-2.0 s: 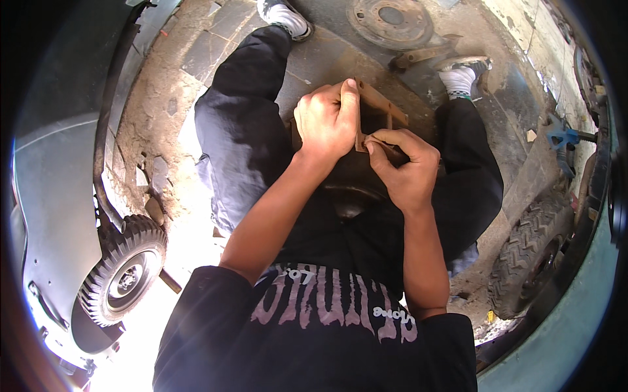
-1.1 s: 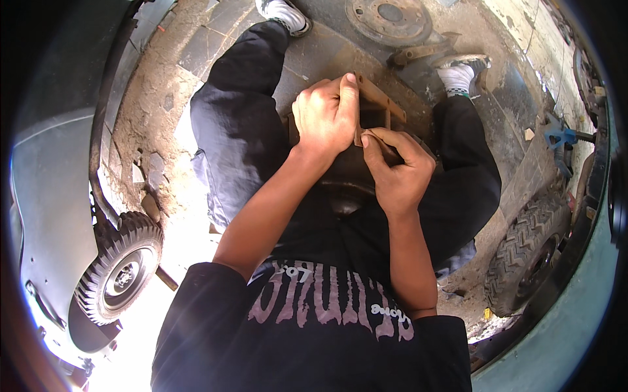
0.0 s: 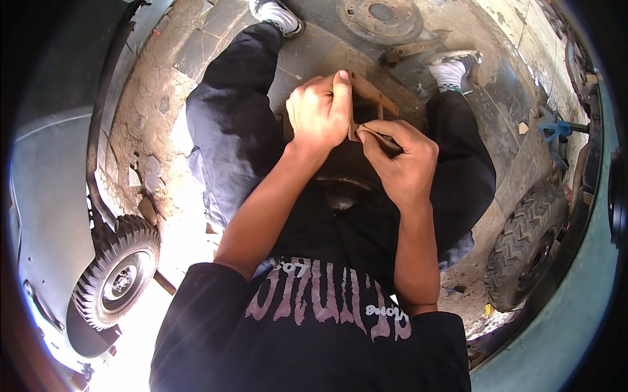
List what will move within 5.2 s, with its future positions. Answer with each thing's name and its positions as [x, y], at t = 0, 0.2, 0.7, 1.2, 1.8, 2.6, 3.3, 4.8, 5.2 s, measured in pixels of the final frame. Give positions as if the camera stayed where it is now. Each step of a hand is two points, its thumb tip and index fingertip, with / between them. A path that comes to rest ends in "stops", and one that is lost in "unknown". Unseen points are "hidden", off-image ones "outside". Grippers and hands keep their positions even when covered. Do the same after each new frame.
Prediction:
small piece of sandpaper: [363, 129] [364, 134] [359, 123] [400, 134] [380, 139] [386, 143] [395, 150] [386, 100] [390, 107]
left hand: [343, 74]/[339, 97] [343, 74]/[339, 98] [340, 71]/[338, 95] [336, 67]/[335, 93] [339, 78]/[331, 98] [347, 84]/[334, 101] [342, 84]/[331, 103] [352, 89]/[341, 104] [357, 88]/[346, 102]
right hand: [364, 135]/[368, 125] [363, 140]/[367, 129] [359, 128]/[363, 120] [399, 137]/[403, 134] [386, 144]/[388, 131] [386, 151]/[388, 137] [396, 155]/[397, 144] [389, 103]/[390, 99] [389, 102]/[393, 104]

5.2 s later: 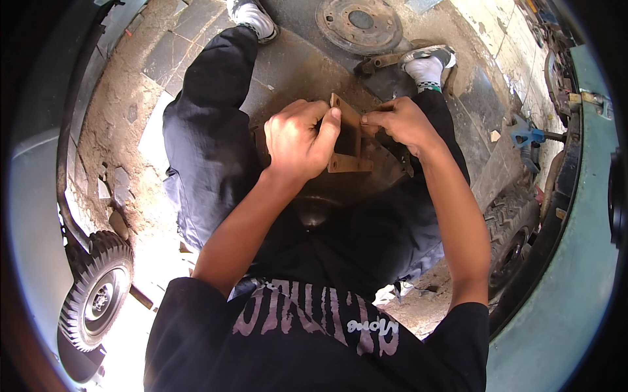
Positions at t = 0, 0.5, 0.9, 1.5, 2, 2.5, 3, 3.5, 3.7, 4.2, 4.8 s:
small piece of sandpaper: [366, 124] [365, 116] [366, 121] [375, 140] [366, 122] [362, 123] [364, 121] [371, 123] [370, 123] [366, 123] [371, 121]
right hand: [365, 120]/[368, 121] [367, 121]/[370, 111] [365, 116]/[364, 119] [375, 141]/[378, 137] [366, 122]/[368, 120] [365, 125]/[369, 121] [365, 123]/[367, 120] [366, 125]/[367, 127] [367, 127]/[368, 127] [367, 125]/[368, 124] [367, 122]/[369, 120]

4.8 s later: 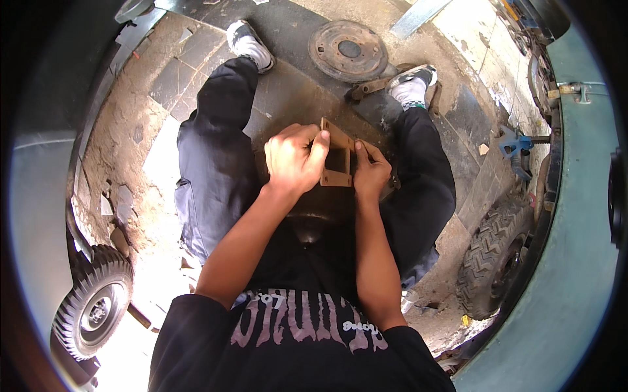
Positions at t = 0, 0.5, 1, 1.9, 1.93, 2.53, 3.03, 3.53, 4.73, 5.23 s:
small piece of sandpaper: [358, 142] [362, 151] [369, 156] [361, 159] [360, 158] [363, 157] [365, 154] [349, 151] stops
left hand: [323, 133]/[310, 148] [321, 132]/[310, 144] [324, 140]/[319, 139] [319, 146]/[318, 142] [319, 147]/[318, 143] [322, 144]/[320, 142] [324, 142]/[322, 140] [321, 144]/[317, 142] stops
right hand: [354, 143]/[356, 141] [364, 152]/[367, 150] [370, 157]/[372, 155] [360, 158]/[362, 157] [360, 159]/[362, 158] [363, 158]/[368, 157] [366, 154]/[368, 153] [354, 152]/[357, 149] [351, 150]/[354, 148] [348, 151]/[351, 147]

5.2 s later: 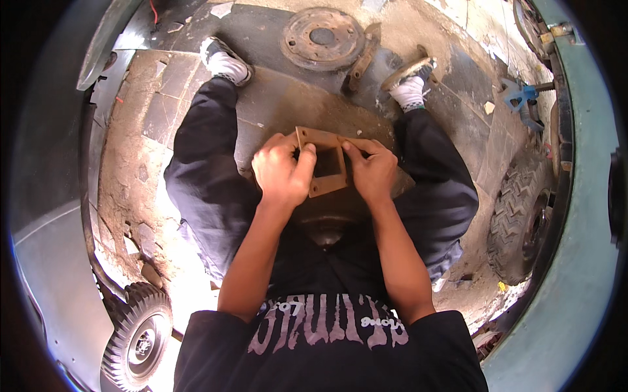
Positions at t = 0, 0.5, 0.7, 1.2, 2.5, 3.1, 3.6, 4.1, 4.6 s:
small piece of sandpaper: [344, 142] [364, 142] [343, 141] [349, 140] [319, 143] [331, 137] [362, 139] [359, 140] [346, 138]
right hand: [347, 144]/[350, 140] [363, 143]/[366, 142] [346, 143]/[349, 139] [351, 141]/[356, 138] [324, 145]/[327, 144] [333, 140]/[335, 138] [360, 139]/[362, 139] [360, 143]/[361, 139] [349, 142]/[350, 140]

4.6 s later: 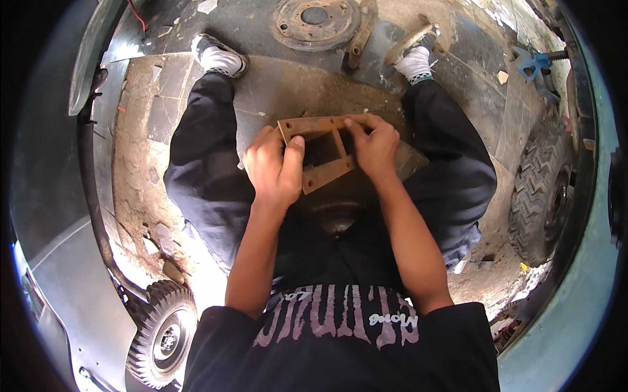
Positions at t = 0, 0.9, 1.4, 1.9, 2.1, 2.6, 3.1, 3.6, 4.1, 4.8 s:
rusty metal bracket: [324, 149] [322, 148] [320, 148] [331, 145] [330, 146] [318, 148] [328, 151] [337, 162] [341, 152] [328, 164]
small piece of sandpaper: [347, 120] [344, 120] [336, 116] [366, 120] [371, 113] [407, 136] [413, 139] [408, 139] [406, 141] [360, 130]
left hand: [300, 141]/[298, 141] [298, 138]/[298, 137] [298, 138]/[298, 135] [301, 136]/[302, 130] [302, 135]/[302, 131] [256, 146]/[263, 161] [267, 155]/[280, 146] [286, 156]/[304, 140] [294, 148]/[312, 139] [332, 163]/[332, 158]
right hand: [350, 124]/[352, 121] [347, 122]/[349, 118] [340, 116]/[343, 114] [366, 119]/[369, 118] [375, 112]/[377, 112] [410, 137]/[405, 133] [416, 141]/[414, 135] [411, 140]/[412, 131] [405, 144]/[406, 135] [358, 133]/[355, 125]

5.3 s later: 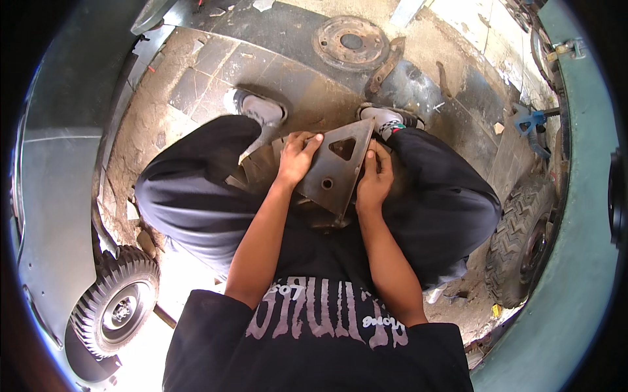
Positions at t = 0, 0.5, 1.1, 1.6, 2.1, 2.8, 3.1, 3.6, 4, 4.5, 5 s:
rusty metal bracket: [338, 167] [342, 148] [370, 153] [364, 163] [363, 163] [370, 165] [362, 164] [361, 169] stops
small piece of sandpaper: [372, 147] [376, 126] [399, 148] [394, 165] [382, 173] [385, 177] [383, 157] [375, 169] [387, 169] stops
left hand: [319, 136]/[314, 138] [325, 125]/[315, 128] [371, 174]/[354, 136] [368, 147]/[359, 136] [373, 142]/[380, 131] [390, 125]/[376, 133] [380, 116]/[377, 116] [376, 125]/[375, 129] stops
right hand: [370, 150]/[370, 142] [372, 129]/[373, 119] [397, 150]/[398, 142] [395, 171]/[400, 152] [386, 184]/[389, 163] [383, 198]/[389, 171] [382, 179]/[390, 152] [373, 199]/[379, 171] [385, 190]/[391, 166] [383, 193]/[387, 167] [384, 187]/[390, 161]

